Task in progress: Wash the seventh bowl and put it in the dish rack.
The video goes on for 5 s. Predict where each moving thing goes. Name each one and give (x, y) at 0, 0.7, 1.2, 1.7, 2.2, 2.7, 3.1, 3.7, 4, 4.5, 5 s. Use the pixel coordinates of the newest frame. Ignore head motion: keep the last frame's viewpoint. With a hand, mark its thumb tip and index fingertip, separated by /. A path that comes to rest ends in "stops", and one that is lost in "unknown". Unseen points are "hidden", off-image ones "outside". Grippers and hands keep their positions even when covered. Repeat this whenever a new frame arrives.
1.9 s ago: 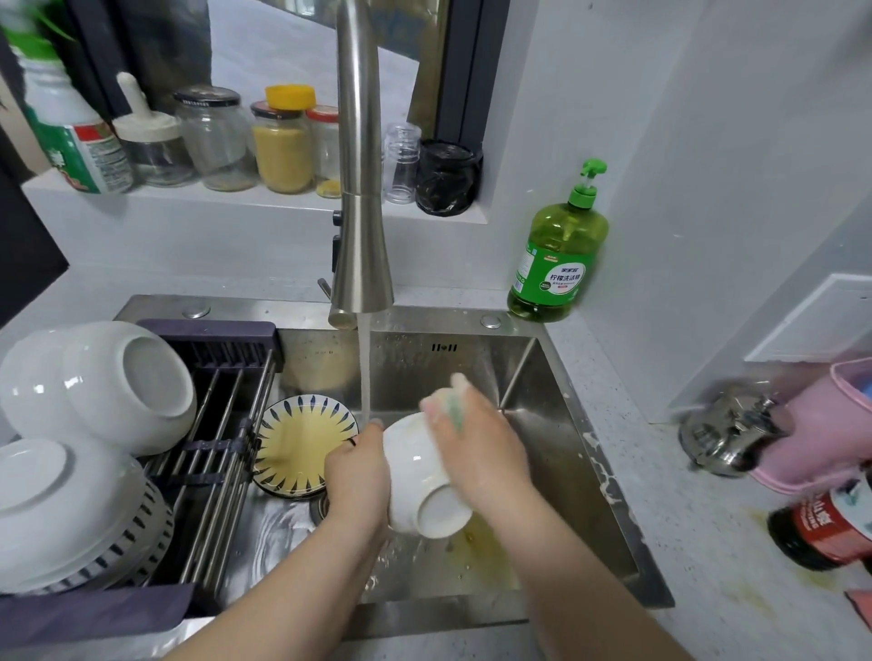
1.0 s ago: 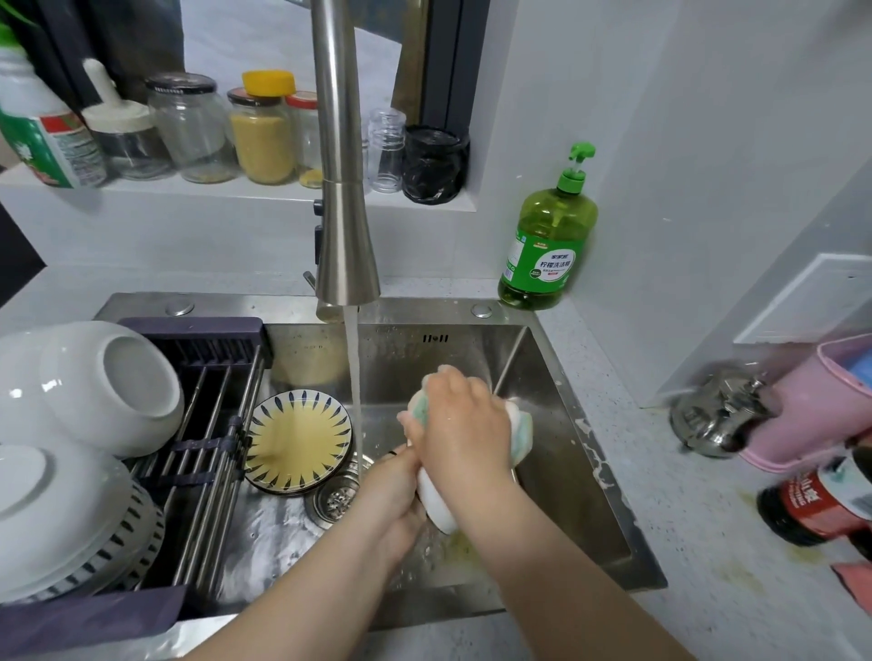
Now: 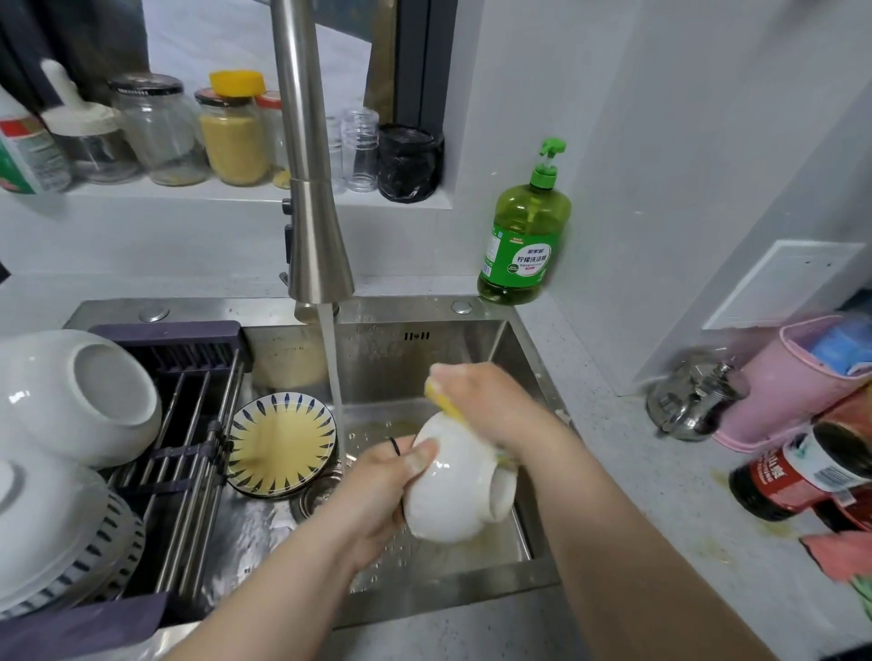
white bowl with cartoon dog inside: (456, 478) (434, 430) (425, 447) (432, 438) (434, 443) (441, 449) (432, 479) (426, 469) (403, 462) (420, 466) (422, 471)
yellow and green sponge: (450, 399) (503, 406) (479, 424) (486, 427) (506, 449) (510, 447) (427, 437) (406, 488) (394, 441) (572, 403) (609, 438)
left hand: (436, 440)/(450, 449) (394, 402)/(421, 401) (390, 414)/(416, 413) (431, 416)/(435, 423) (468, 487)/(453, 482) (417, 441)/(441, 433) (412, 433)/(449, 446) (389, 420)/(426, 446) (369, 424)/(415, 440) (390, 426)/(415, 434) (387, 435)/(418, 443)
right hand: (428, 372)/(433, 404) (489, 372)/(499, 368) (461, 403)/(473, 377) (476, 383)/(474, 401) (445, 402)/(462, 399) (479, 423)/(472, 389) (406, 455)/(424, 434) (418, 499)/(404, 469) (392, 448)/(381, 431) (567, 387)/(566, 378) (630, 419)/(633, 396)

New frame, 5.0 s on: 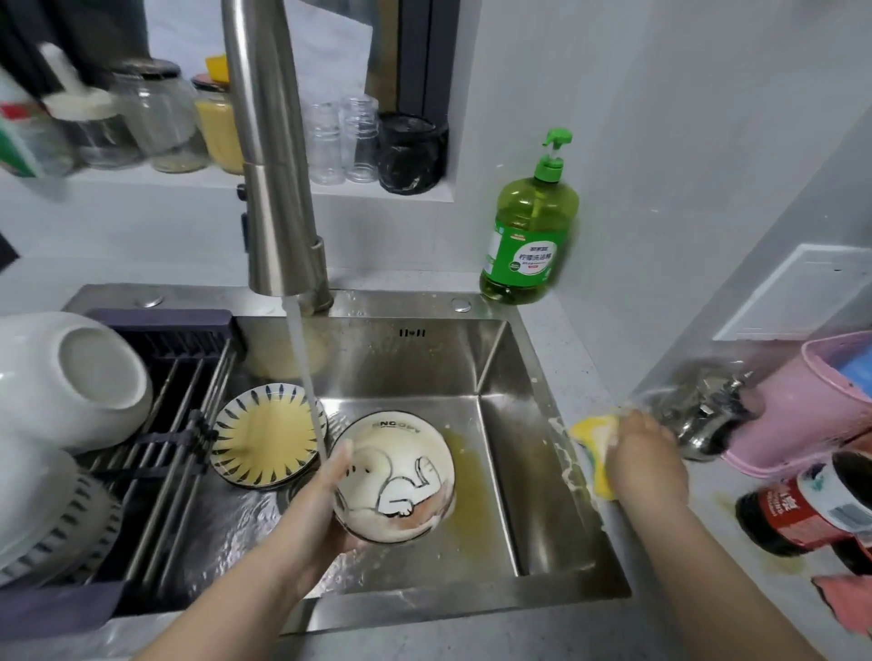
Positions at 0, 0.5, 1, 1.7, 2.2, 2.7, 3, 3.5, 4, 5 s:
white bowl with cartoon dog inside: (390, 477) (316, 441) (303, 412) (304, 427) (302, 426) (288, 438) (264, 451) (301, 402) (298, 404) (261, 418)
left hand: (353, 438)/(391, 447) (285, 418)/(318, 430) (259, 453)/(275, 433) (262, 462)/(286, 435) (259, 458)/(271, 443) (232, 461)/(264, 393) (209, 470)/(237, 411) (279, 427)/(278, 429) (279, 436)/(270, 440) (227, 413)/(245, 422)
right hand: (624, 434)/(630, 409) (356, 474)/(348, 484) (331, 440)/(319, 435) (339, 453)/(325, 455) (328, 450)/(317, 450) (334, 466)/(315, 476) (337, 444)/(330, 437) (282, 443)/(282, 442) (270, 441)/(275, 437) (291, 460)/(272, 437)

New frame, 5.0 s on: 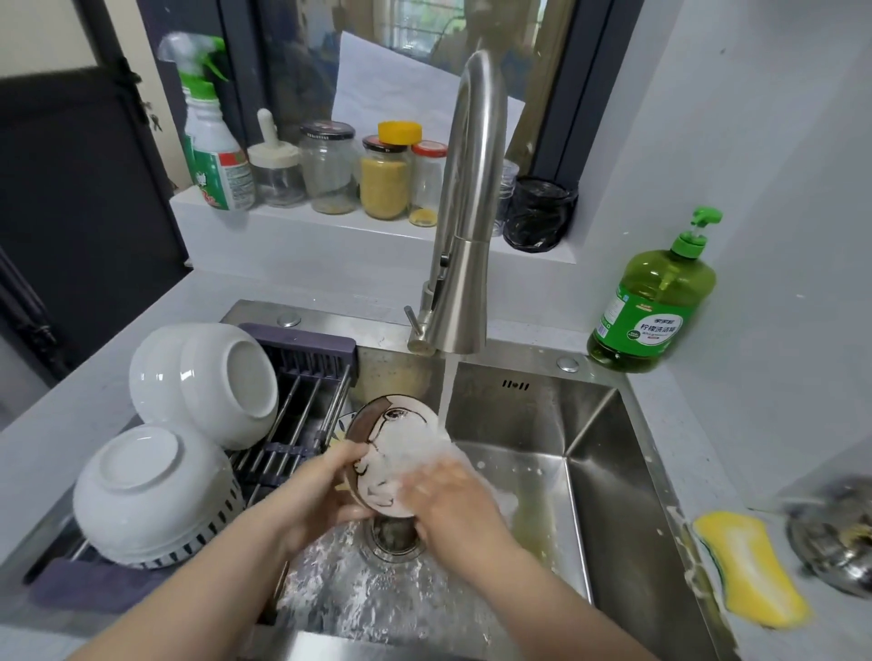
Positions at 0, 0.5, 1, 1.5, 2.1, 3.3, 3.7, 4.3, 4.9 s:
white bowl with cartoon dog inside: (396, 455) (406, 475) (402, 479) (393, 488) (406, 472) (413, 457) (414, 472) (464, 456) (437, 480)
left hand: (372, 445)/(387, 458) (391, 479)/(412, 481) (384, 475)/(399, 490) (371, 485)/(390, 483) (399, 482)/(413, 499) (373, 408)/(381, 431) (399, 412)/(397, 432) (453, 399)/(454, 413) (473, 413)/(460, 429)
right hand: (418, 501)/(398, 474) (361, 562)/(363, 469) (372, 554)/(357, 488) (429, 566)/(386, 523) (379, 519)/(365, 492) (440, 398)/(418, 411) (420, 394)/(415, 431) (500, 427)/(497, 439) (471, 429)/(463, 446)

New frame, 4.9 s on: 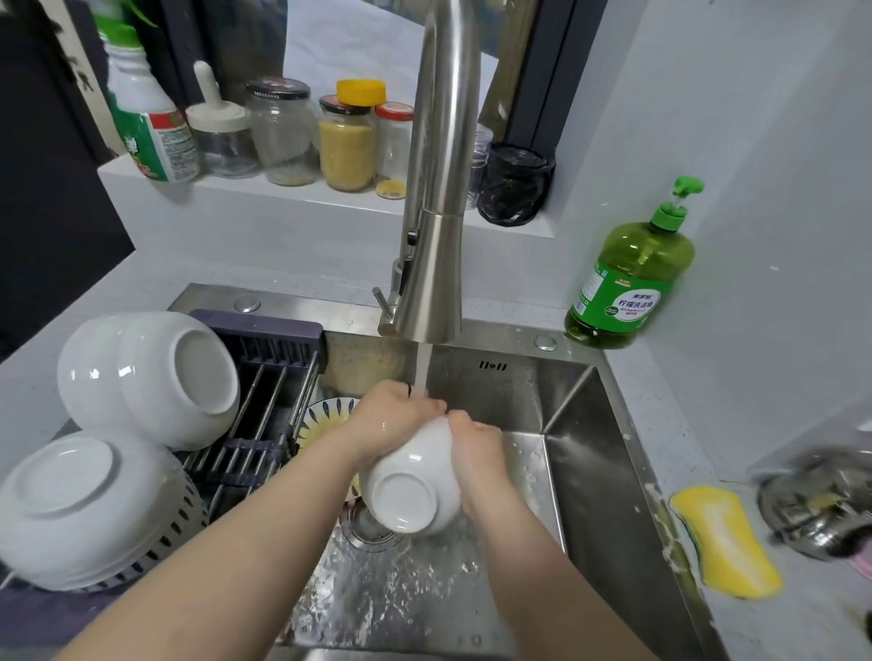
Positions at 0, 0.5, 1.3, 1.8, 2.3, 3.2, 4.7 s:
white bowl with cartoon dog inside: (413, 476) (447, 446) (421, 447) (397, 479) (409, 462) (361, 464) (84, 465)
left hand: (449, 403)/(436, 421) (462, 448)/(422, 398) (378, 400)/(406, 404) (394, 419)/(413, 426) (364, 398)/(404, 408) (328, 423)/(356, 432) outside
right hand: (448, 418)/(440, 438) (483, 430)/(475, 434) (449, 414)/(440, 416) (375, 413)/(371, 391) (429, 398)/(417, 417) (389, 444)/(379, 442) (55, 418)/(131, 413)

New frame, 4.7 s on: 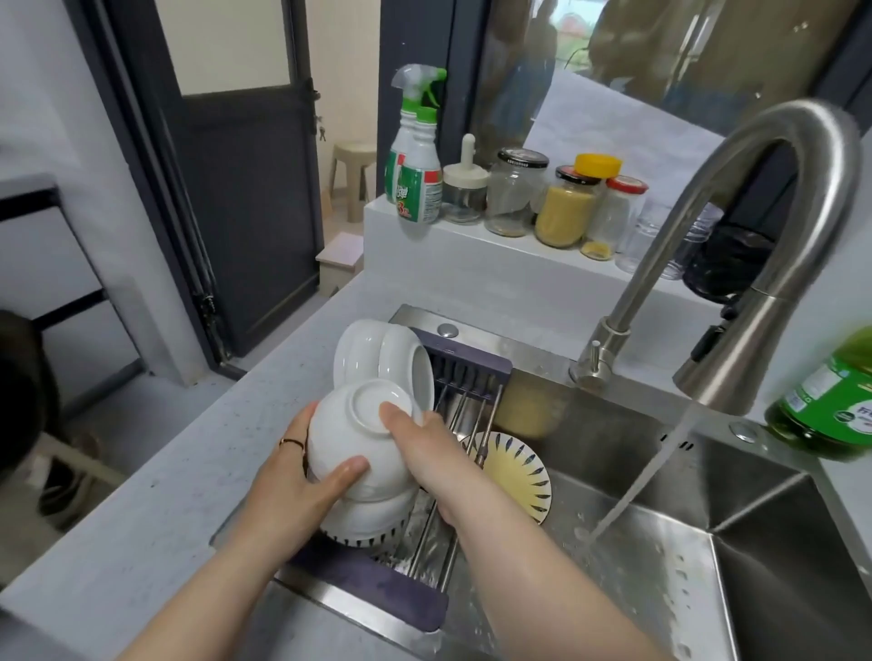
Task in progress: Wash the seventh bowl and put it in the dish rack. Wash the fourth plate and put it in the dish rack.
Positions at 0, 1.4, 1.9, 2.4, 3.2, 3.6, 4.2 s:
white bowl with cartoon dog inside: (364, 439) (406, 460) stops
white plate with blue petal rim: (507, 478) (507, 478) (525, 477) (512, 477) (520, 480) (513, 485) (535, 469)
left hand: (366, 469)/(340, 388) (493, 500)/(488, 446) (497, 495)/(476, 439) (490, 500)/(474, 435) stops
right hand: (377, 398)/(397, 406) (626, 531)/(628, 539) (537, 495)/(548, 515) (540, 501)/(546, 504) (551, 502)/(545, 507) (527, 506)/(534, 515) (563, 492)/(560, 507)

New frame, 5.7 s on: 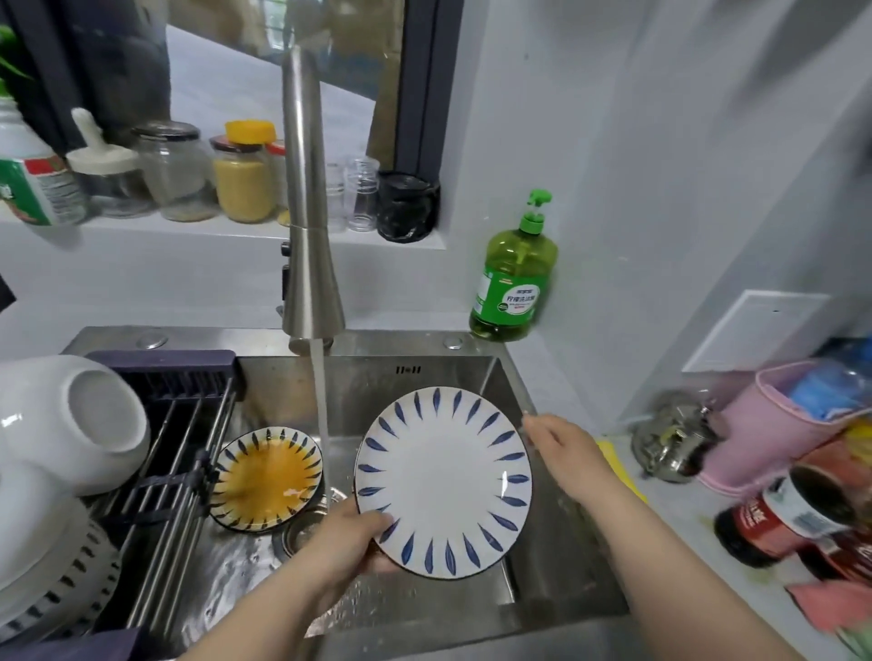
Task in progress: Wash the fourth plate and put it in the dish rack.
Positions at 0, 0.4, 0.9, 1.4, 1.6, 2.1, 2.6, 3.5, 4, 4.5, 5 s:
yellow and green sponge: (620, 470) (593, 467) (413, 472) (389, 429) (343, 467) (372, 456) (400, 394) (352, 460) (364, 479) (389, 463) (451, 466)
white plate with blue petal rim: (443, 481) (415, 476) (413, 493) (409, 500) (411, 483) (406, 445) (424, 468) (416, 467) (409, 466) (420, 465) (431, 455)
left hand: (391, 519)/(408, 503) (378, 528)/(393, 506) (373, 539)/(390, 523) (375, 553)/(385, 528) (368, 534)/(385, 514) (362, 504)/(385, 479) (380, 524)/(399, 498) (367, 529)/(388, 510) (366, 526)/(389, 512) (386, 507)/(401, 509) (375, 521)/(390, 465)
right hand: (522, 417)/(518, 440) (575, 486)/(608, 466) (425, 464)/(410, 457) (396, 447)/(370, 416) (355, 480)/(334, 456) (391, 483)/(367, 467) (416, 419)/(393, 394) (363, 486)/(338, 454) (393, 511)/(359, 486) (397, 485)/(380, 451) (500, 411)/(440, 414)

